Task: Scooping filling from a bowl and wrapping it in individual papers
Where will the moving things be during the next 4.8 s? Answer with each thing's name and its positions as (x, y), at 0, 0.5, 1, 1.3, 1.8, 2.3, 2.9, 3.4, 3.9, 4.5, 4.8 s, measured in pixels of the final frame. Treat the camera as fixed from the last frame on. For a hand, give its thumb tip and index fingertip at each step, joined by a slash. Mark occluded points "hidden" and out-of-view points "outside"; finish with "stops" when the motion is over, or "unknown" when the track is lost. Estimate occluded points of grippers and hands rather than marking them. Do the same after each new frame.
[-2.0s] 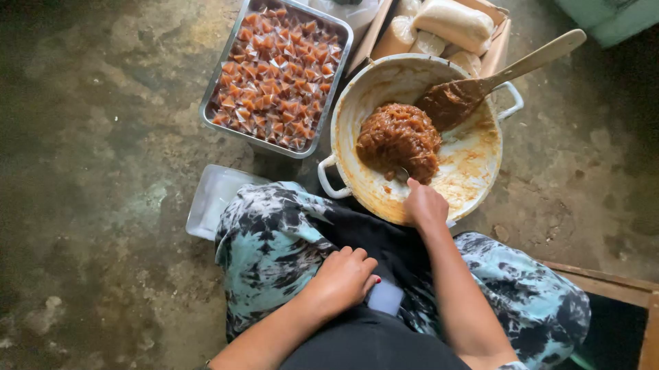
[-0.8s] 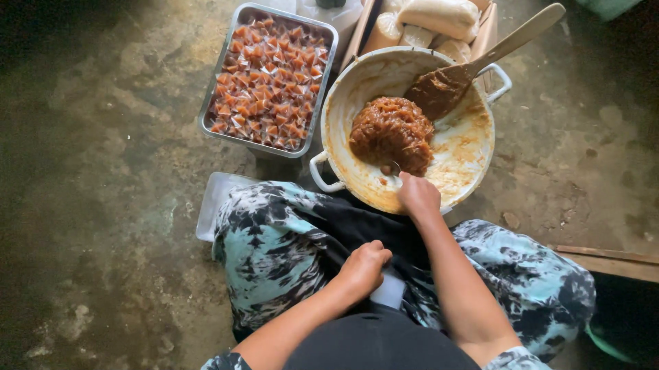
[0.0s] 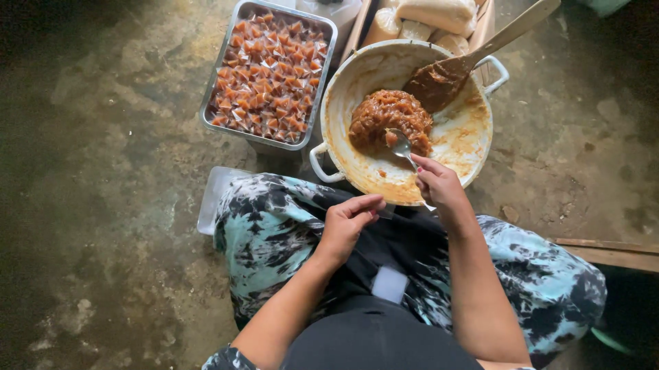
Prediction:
metal spoon: (408, 155) (429, 158) (430, 159) (432, 158) (443, 166) (455, 172) (464, 168) (469, 172) (472, 172) (450, 189) (442, 186)
stack of clear plastic wrappers: (389, 285) (389, 285) (389, 285) (389, 285) (389, 285) (389, 285) (391, 271) (393, 257) (383, 261) (381, 255) (381, 255)
clear plastic wrapper: (384, 211) (384, 232) (389, 226) (392, 222) (399, 214) (387, 176) (398, 235) (398, 235) hidden hidden hidden
left hand: (374, 215)/(382, 196) (373, 228)/(390, 215) (392, 283)/(401, 273) (394, 275)/(390, 276) (399, 210)/(406, 203) (394, 183)/(397, 164) (384, 291)/(393, 284) (378, 270)/(385, 262) (395, 234)/(393, 229) (404, 187)/(410, 173) (406, 187)/(410, 161)
right hand: (421, 172)/(411, 156) (442, 182)/(435, 161) (440, 183)/(435, 162) (442, 181)/(437, 161) (455, 195)/(450, 170) (464, 205)/(459, 176) (473, 201)/(471, 174) (479, 205)/(477, 177) (480, 205)/(479, 178) (458, 223)/(457, 195) (447, 221)/(446, 196)

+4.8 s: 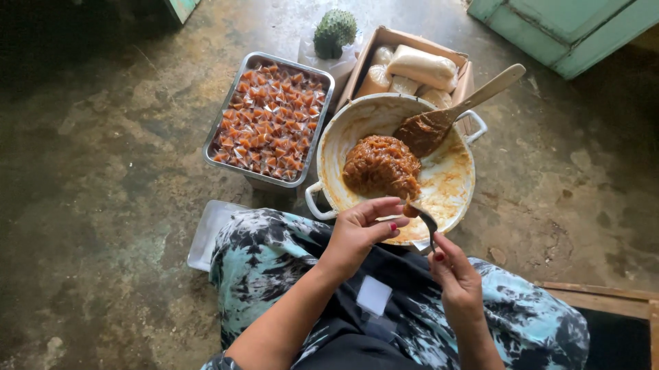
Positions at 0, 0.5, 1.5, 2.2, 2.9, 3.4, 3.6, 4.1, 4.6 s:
metal spoon: (430, 226) (417, 233) (462, 199) (438, 206) (411, 214) hidden hidden hidden hidden
clear plastic wrapper for filling: (392, 216) (388, 206) (376, 207) (378, 207) (395, 225) (406, 226) (408, 225) (433, 243) (431, 249)
left hand: (397, 226)/(400, 202) (391, 226)/(389, 195) (373, 218)/(366, 189) (367, 211)/(363, 193) (380, 225)/(387, 216) (400, 227)/(401, 210) (409, 224)/(411, 207) (419, 243)/(427, 227) (423, 253)/(430, 239)
right hand: (436, 260)/(434, 236) (422, 259)/(423, 242) (460, 231)/(465, 205) (394, 225)/(392, 211) (410, 234)/(401, 215) (419, 234)/(418, 205) (415, 230)/(420, 225) (435, 246)/(432, 211) (452, 253)/(416, 207)

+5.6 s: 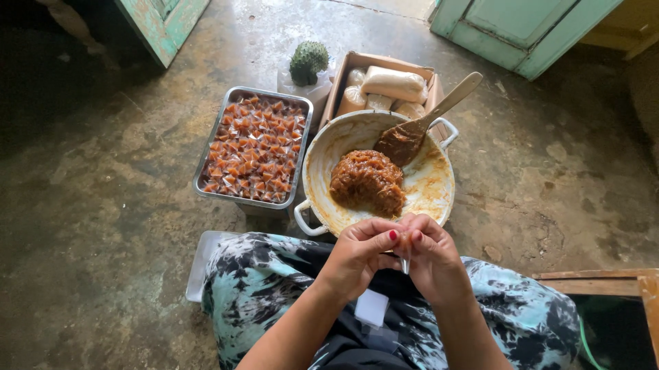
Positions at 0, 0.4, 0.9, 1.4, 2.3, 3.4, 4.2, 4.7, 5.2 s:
clear plastic wrapper for filling: (405, 246) (403, 242) (403, 222) (404, 221) (421, 238) (408, 218) (410, 220) (409, 222) (400, 212)
left hand: (395, 237)/(401, 233) (394, 228)/(396, 230) (392, 220)/(395, 209) (393, 221)/(398, 210) (416, 240)/(419, 230) (396, 220)/(403, 210) (407, 224)/(409, 218) (407, 227)/(407, 221) (387, 215)/(395, 202)
right hand: (417, 234)/(414, 240) (415, 230)/(414, 238) (407, 235)/(406, 212) (410, 230)/(409, 215) (436, 247)/(430, 234) (421, 222)/(420, 218) (418, 224)/(415, 220) (415, 223)/(410, 222) (421, 218)/(408, 206)

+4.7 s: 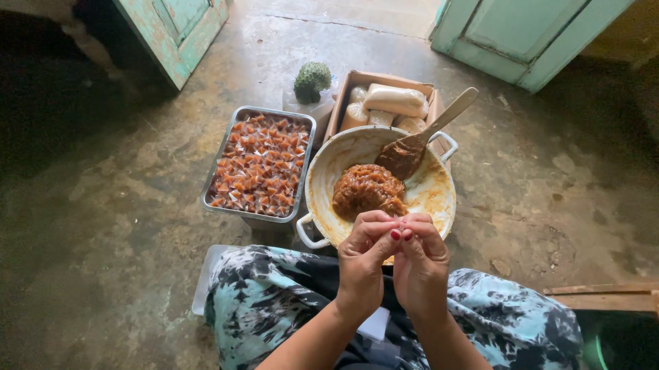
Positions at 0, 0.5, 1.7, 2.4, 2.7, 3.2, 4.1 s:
metal spoon: hidden hidden hidden hidden (392, 237) (407, 241) (363, 206)
clear plastic wrapper for filling: (401, 229) (393, 220) (396, 223) (384, 219) (307, 187) hidden hidden
left hand: (399, 234)/(398, 229) (381, 223)/(390, 211) (389, 223)/(390, 212) (381, 224)/(381, 218) (300, 187)/(304, 183) (311, 177)/(305, 160) (295, 202)/(295, 184)
right hand: (406, 231)/(401, 229) (414, 226)/(401, 215) (407, 223)/(399, 216) (393, 226)/(392, 222) (403, 224)/(402, 214) (428, 250)/(428, 246) (373, 223)/(365, 209)

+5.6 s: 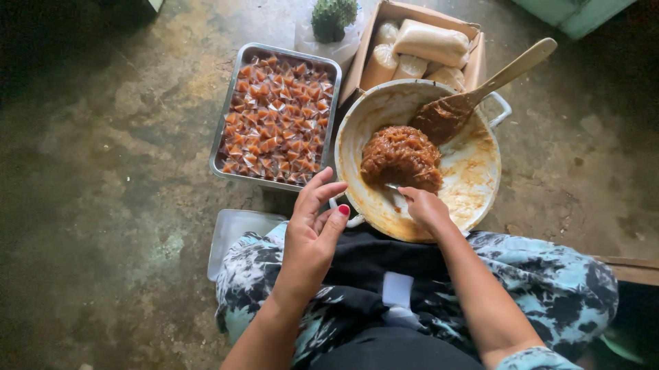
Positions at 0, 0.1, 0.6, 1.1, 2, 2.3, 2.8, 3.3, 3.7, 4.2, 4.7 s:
metal spoon: (396, 188) (398, 188) (401, 188) (400, 190) (400, 186) (402, 186) (397, 200) (418, 187) (436, 182) (451, 197) (455, 203)
left hand: (347, 209)/(346, 184) (345, 208)/(344, 184) (349, 206)/(346, 181) (352, 204)/(349, 179) (370, 203)/(367, 181) (374, 205)/(372, 183) (388, 202)/(390, 186) (417, 303)/(402, 289) (408, 299)/(406, 291) (399, 298)/(405, 297) (386, 305)/(400, 267)
right hand: (409, 197)/(399, 191) (414, 196)/(402, 190) (413, 197)/(404, 191) (420, 200)/(408, 192) (418, 202)/(406, 190) (414, 198)/(406, 190) (409, 207)/(400, 200) (434, 202)/(419, 188) (452, 197)/(440, 185) (466, 217)/(455, 199) (472, 223)/(458, 207)

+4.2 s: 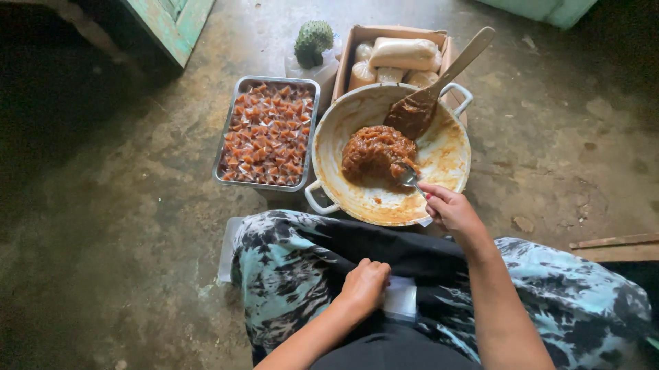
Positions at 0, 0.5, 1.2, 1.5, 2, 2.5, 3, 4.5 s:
metal spoon: (414, 182) (416, 186) (420, 186) (396, 218) (391, 216) (409, 207) (405, 206) (429, 188)
clear plastic wrapper for filling: hidden hidden (376, 232) (377, 259) (346, 259) (366, 202) (373, 194) (378, 190)
left hand: (379, 285)/(385, 283) (364, 290)/(378, 255) (360, 230)/(370, 221) (358, 270)/(375, 260) (334, 269)/(344, 252) (370, 221)/(370, 194) (376, 209)/(370, 178) (376, 200)/(367, 174)
right hand: (429, 199)/(419, 185) (432, 202)/(420, 190) (437, 208)/(428, 187) (412, 238)/(403, 220) (402, 239)/(396, 219) (421, 238)/(416, 214) (417, 233)/(414, 215) (443, 202)/(439, 197)

